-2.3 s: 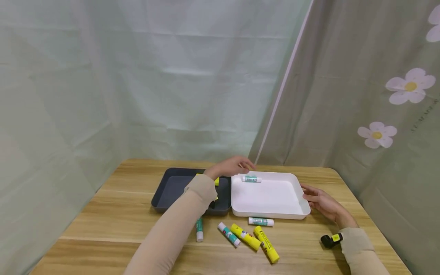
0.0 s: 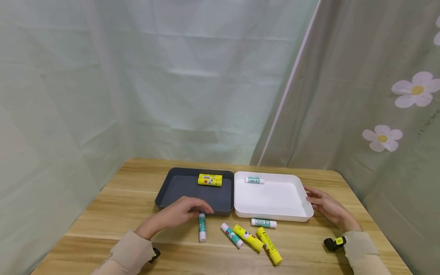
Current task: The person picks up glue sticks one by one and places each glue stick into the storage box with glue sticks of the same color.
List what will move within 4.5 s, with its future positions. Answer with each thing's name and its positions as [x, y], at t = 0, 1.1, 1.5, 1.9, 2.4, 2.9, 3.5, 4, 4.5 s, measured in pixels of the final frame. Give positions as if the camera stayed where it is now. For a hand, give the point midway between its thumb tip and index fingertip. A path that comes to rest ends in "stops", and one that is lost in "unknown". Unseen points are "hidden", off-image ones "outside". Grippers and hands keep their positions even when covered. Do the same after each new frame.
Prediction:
green and white glue stick: [202, 228] [201, 232] [202, 230] [201, 231] [201, 229] [201, 224] [202, 223] [214, 210] [222, 197]
left hand: [198, 215] [195, 232] [197, 233] [196, 234] [195, 232] [194, 227] [195, 226] [207, 211] [216, 198]

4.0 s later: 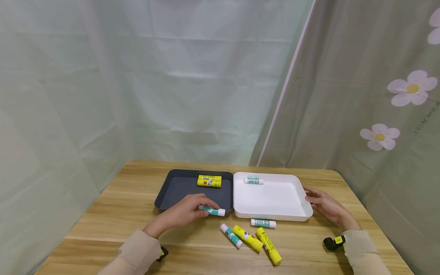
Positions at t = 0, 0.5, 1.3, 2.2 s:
green and white glue stick: [213, 211] [221, 197] [235, 186] [248, 178]
left hand: [206, 212] [215, 199] [228, 186] [242, 179]

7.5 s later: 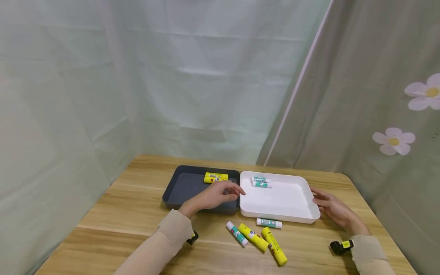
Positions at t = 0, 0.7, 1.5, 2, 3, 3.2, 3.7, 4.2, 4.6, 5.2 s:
green and white glue stick: [237, 234] [237, 234] [237, 234] [236, 238] [235, 241] [235, 240] [232, 236] [231, 236] [234, 225] [234, 219]
left hand: [234, 197] [226, 219] [228, 227] [226, 234] [226, 245] [226, 243] [225, 239] [225, 238] [228, 228] [228, 221]

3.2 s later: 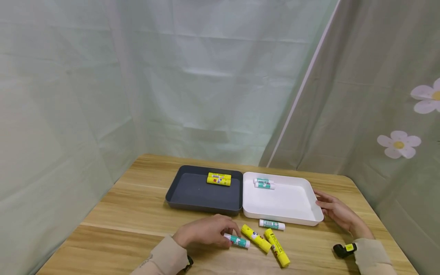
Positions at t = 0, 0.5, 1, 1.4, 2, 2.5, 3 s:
green and white glue stick: [237, 241] [235, 237] [234, 236] [237, 226] [237, 220] [244, 202] [253, 191]
left hand: [228, 243] [228, 240] [227, 239] [230, 229] [230, 222] [237, 203] [246, 191]

